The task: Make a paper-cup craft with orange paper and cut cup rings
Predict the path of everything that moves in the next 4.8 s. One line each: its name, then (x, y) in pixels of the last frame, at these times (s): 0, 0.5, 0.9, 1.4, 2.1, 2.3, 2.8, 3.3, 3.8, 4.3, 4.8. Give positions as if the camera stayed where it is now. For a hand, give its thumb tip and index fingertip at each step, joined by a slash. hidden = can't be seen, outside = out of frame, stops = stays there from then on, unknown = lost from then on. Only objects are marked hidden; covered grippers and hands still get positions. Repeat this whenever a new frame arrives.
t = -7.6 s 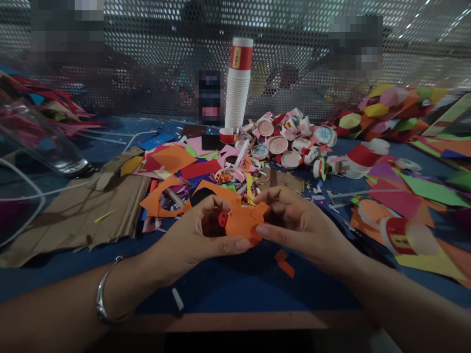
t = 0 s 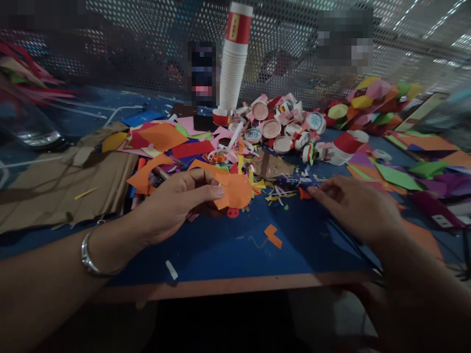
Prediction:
orange paper and cup-base animal craft: (234, 191) (236, 192) (236, 194) (234, 192) (236, 200) (237, 202) (237, 206) (238, 210) (238, 208) (238, 201) (238, 201)
blue hot glue gun: (308, 183) (314, 193) stops
small orange paper strip: (270, 230) (270, 230) (271, 233) (272, 204) (253, 187) (251, 189) (250, 192) (251, 195) (253, 195) (258, 189) (259, 190)
left hand: (230, 192)/(216, 193) (229, 193)/(216, 193) (229, 194)/(216, 193) (229, 191)/(215, 192) (235, 198)/(220, 200) (236, 198)/(222, 200) (236, 203)/(223, 203) (238, 210)/(223, 210) (235, 207)/(221, 206) (232, 200)/(219, 197) (231, 201)/(223, 197)
right hand: (308, 188)/(324, 198) (279, 228)/(271, 226) (274, 231)/(274, 235) (277, 214)/(275, 216) (256, 189)/(258, 191) (253, 189)/(257, 194) (251, 195)/(253, 195) (249, 199)/(251, 198) (251, 196)/(252, 195) (278, 229)/(277, 231) (278, 238)/(275, 242)

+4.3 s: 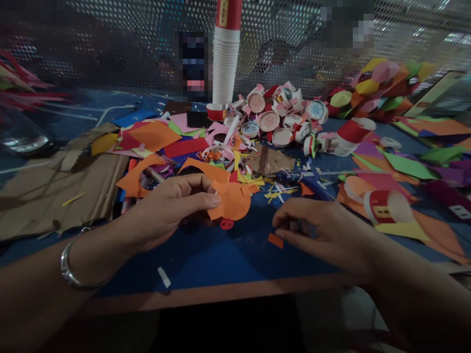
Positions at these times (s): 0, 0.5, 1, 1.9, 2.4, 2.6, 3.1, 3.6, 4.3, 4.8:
small orange paper strip: (252, 187) (253, 189) (254, 189) (255, 189) (254, 190) (255, 190) (254, 189) (254, 185) (256, 190) (258, 196)
small orange paper strip: (276, 240) (273, 240) (276, 240) (278, 236) (279, 233) (280, 232) (279, 232) (281, 257) (285, 275) (284, 273)
left hand: (226, 200)/(212, 198) (224, 202)/(215, 198) (227, 203)/(215, 200) (227, 203)/(216, 200) (227, 203)/(216, 198) (226, 203)/(215, 199) (225, 201)/(213, 197) (227, 199)/(217, 194) (225, 203)/(216, 194) (229, 207)/(220, 204)
right hand: (278, 229)/(277, 231) (279, 239)/(275, 242) (282, 241)/(275, 242) (285, 235)/(275, 240) (285, 229)/(277, 232) (285, 227)/(277, 227) (286, 228)/(278, 231) (293, 268)/(279, 255) (296, 280)/(283, 273) (298, 280)/(283, 277)

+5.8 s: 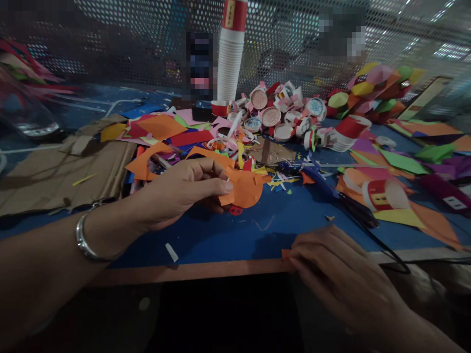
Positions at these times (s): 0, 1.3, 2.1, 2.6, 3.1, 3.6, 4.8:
orange paper and cup-base animal craft: (244, 189) (246, 192) (247, 195) (246, 196) (247, 200) (248, 202) (249, 211)
small orange paper strip: (264, 178) (267, 182) (267, 181) (265, 181) (266, 183) (267, 185) (273, 206)
small orange paper strip: (287, 254) (288, 241) (267, 202) (264, 202) (262, 208) (261, 210) (262, 234)
left hand: (236, 188)/(227, 185) (240, 192)/(229, 190) (244, 197)/(230, 196) (242, 200)/(232, 197) (245, 208)/(228, 200) (244, 211)/(226, 203) (242, 200)/(233, 205)
right hand: (298, 258)/(290, 266) (295, 239)/(294, 246) (272, 205)/(273, 208) (270, 206)/(272, 209) (265, 207)/(268, 209) (265, 207)/(269, 210) (269, 196)/(267, 200)

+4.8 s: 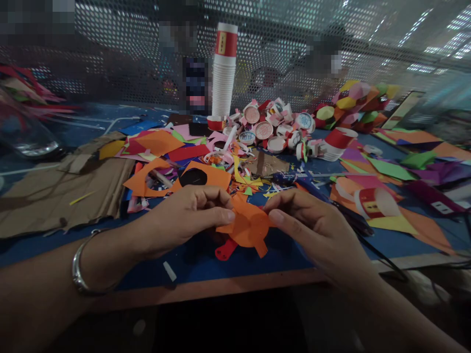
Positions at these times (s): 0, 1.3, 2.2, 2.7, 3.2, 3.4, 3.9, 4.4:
orange paper and cup-base animal craft: (247, 226) (234, 228) (247, 215) (251, 220) (248, 211) (245, 205) (243, 204) (241, 201)
small orange paper strip: (271, 221) (251, 250) hidden hidden hidden hidden hidden hidden
small orange paper strip: (261, 249) (224, 255) hidden hidden hidden hidden hidden hidden
left hand: (240, 215)/(232, 220) (244, 202)/(243, 210) (222, 209)/(238, 215) (219, 209)/(243, 189) (248, 215)/(242, 207) (242, 205)/(234, 199) (238, 203)/(226, 184) (236, 197)/(220, 177)
right hand: (266, 210)/(265, 213) (253, 217)/(262, 239) (278, 201)/(266, 201) (268, 210)/(267, 195) (264, 203)/(264, 192) (269, 201)/(269, 192) (266, 205)/(267, 201) (264, 205)/(266, 201)

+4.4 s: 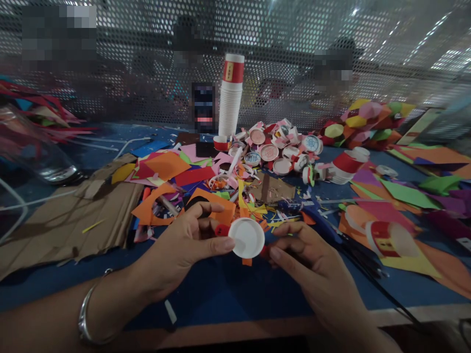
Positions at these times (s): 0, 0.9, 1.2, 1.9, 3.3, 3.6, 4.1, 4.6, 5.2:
orange paper and cup-base animal craft: (247, 238) (244, 253) (248, 259) (253, 254) (248, 240) (253, 244) (254, 259) stops
small orange paper strip: hidden (258, 233) (263, 241) (272, 239) (267, 250) (273, 250) (273, 265) stops
left hand: (242, 241)/(226, 210) (242, 240)/(227, 207) (247, 249)/(233, 212) (247, 262)/(233, 219) (248, 250)/(235, 214) (254, 259)/(242, 228) (246, 257)/(234, 226) (211, 197)/(204, 197) (212, 193)/(204, 189)
right hand: (270, 245)/(273, 236) (274, 243)/(277, 236) (263, 254)/(266, 237) (268, 251)/(274, 234) unknown

